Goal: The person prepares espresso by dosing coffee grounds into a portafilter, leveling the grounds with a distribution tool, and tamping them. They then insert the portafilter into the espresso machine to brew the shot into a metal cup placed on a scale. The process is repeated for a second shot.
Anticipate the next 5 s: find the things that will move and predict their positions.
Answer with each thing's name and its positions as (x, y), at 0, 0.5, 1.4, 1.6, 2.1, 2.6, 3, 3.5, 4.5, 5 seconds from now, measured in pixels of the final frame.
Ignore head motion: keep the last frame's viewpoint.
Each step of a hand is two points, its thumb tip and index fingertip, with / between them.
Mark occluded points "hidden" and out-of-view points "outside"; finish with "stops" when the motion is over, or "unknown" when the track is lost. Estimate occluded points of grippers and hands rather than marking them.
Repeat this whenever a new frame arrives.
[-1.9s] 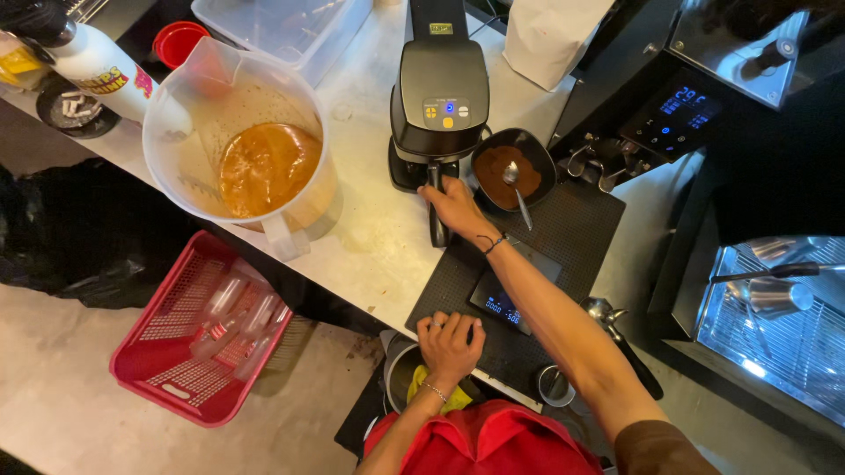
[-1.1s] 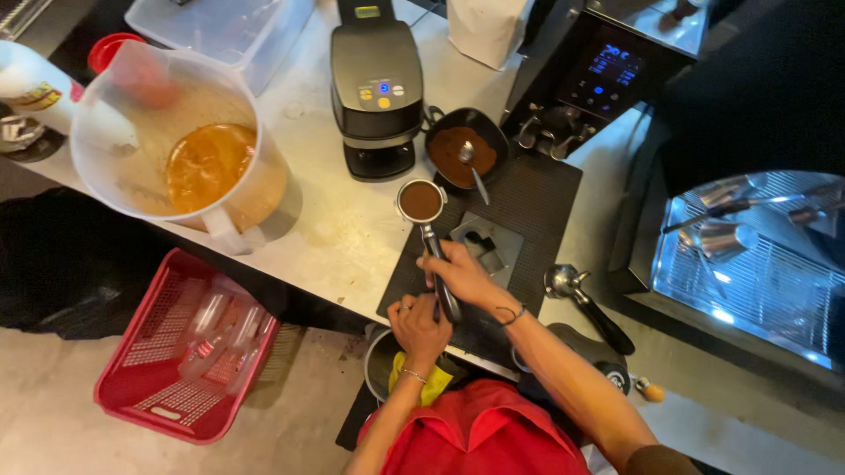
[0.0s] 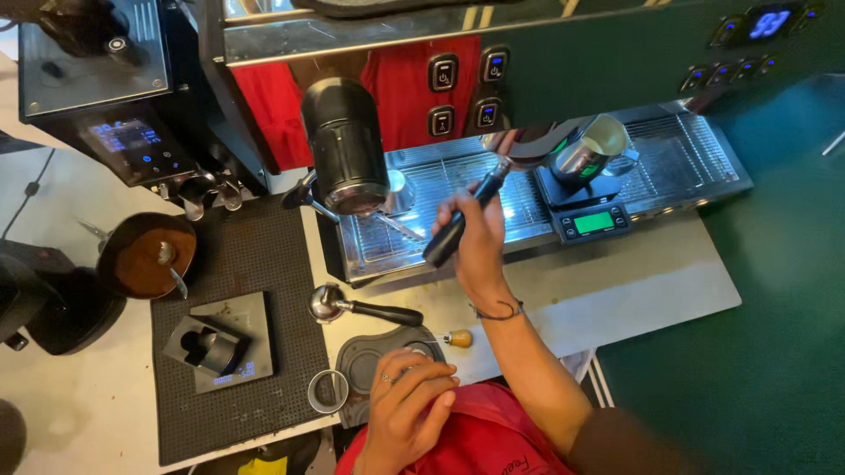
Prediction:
black-handled portafilter: (487, 189) (487, 168) (563, 178) (559, 171) stops
black-handled portafilter: (359, 307) (359, 307) (359, 307) (359, 307) (359, 307) (359, 307) (359, 307) (359, 307) (344, 309) (276, 396)
black scale with green display: (582, 201) (582, 201) (582, 201) (588, 205) (517, 219) (482, 219) stops
steel pitcher with handle: (590, 149) (590, 149) (590, 149) (590, 149) (511, 184) (479, 181) stops
metal dosing ring: (327, 391) (327, 391) (327, 391) (327, 391) (327, 391) (327, 391) (327, 391) (327, 391) (293, 387) (227, 389)
left hand: (450, 389)/(455, 383) (485, 368)/(488, 364) (614, 232)/(614, 235) (595, 232)/(586, 212) (545, 269)/(482, 221) (522, 281)/(445, 232) (509, 290)/(438, 248) (545, 434)/(546, 379) (308, 396)/(275, 369) (243, 401)/(206, 368)
right hand: (459, 192)/(469, 194) (455, 180)/(470, 173) (637, 227)/(653, 205) (623, 213)/(625, 195) (553, 230)/(554, 207) (672, 173)/(669, 163) (778, 114)/(813, 47) (500, 320)/(450, 326) (357, 329)/(365, 318) (279, 429)/(289, 428)

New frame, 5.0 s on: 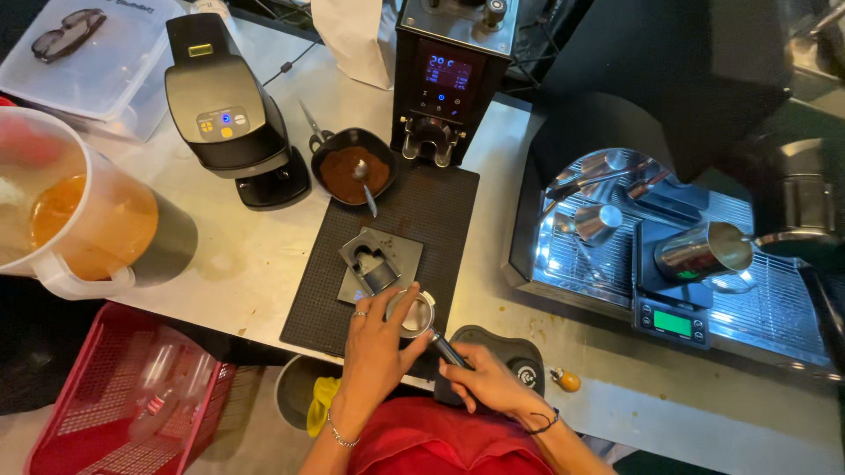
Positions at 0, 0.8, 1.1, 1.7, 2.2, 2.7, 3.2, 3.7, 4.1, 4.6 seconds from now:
black-handled portafilter: (437, 340) (386, 287) (388, 293) (389, 293) (389, 293) (389, 293) (388, 293) (385, 283) (421, 193) (422, 174)
metal dosing ring: (411, 313) (367, 257) (368, 258) (370, 259) (370, 259) (370, 259) (370, 260) (367, 248) (421, 156) (430, 139)
left hand: (429, 331)/(416, 287) (395, 334)/(384, 308) (398, 328)/(393, 315) (394, 329)/(388, 330) (393, 328)/(386, 338) stops
right hand: (439, 370)/(449, 374) (385, 313)/(387, 320) (400, 299)/(400, 308) (410, 296)/(407, 301) (408, 298)/(404, 300) (405, 302)/(401, 302) (398, 301)/(392, 306) (382, 305)/(372, 303) (415, 208)/(413, 213) (410, 182)/(411, 188)

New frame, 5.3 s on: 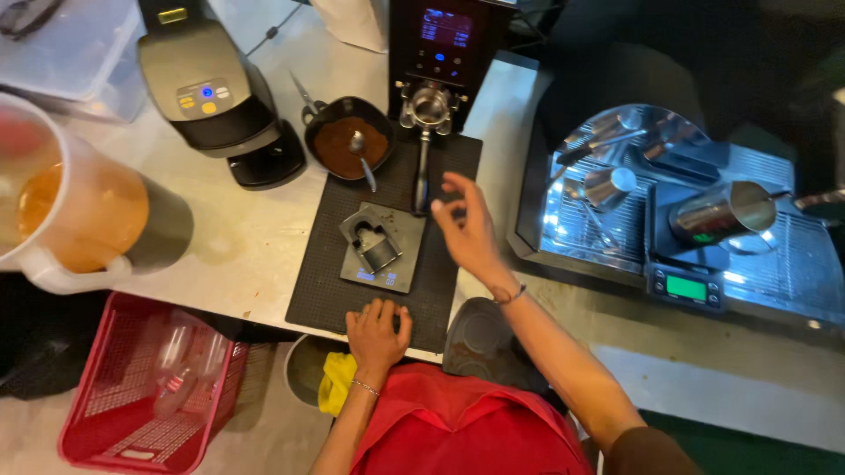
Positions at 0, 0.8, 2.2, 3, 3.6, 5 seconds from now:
left hand: (403, 306)/(395, 316) (502, 337)/(497, 338) (508, 335)/(501, 343) (514, 333)/(505, 339) (515, 332)/(506, 337) (520, 331)/(511, 334)
right hand: (437, 204)/(447, 177) (658, 350)/(664, 342) (639, 357)/(645, 347) stops

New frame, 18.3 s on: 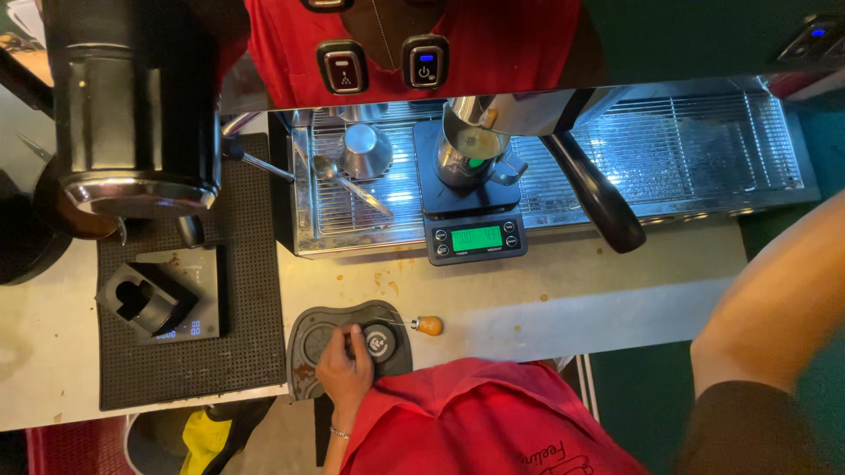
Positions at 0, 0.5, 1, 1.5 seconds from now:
left hand: (354, 330)/(356, 335) (355, 330)/(357, 336) (346, 328)/(348, 324) (402, 272)/(389, 239)

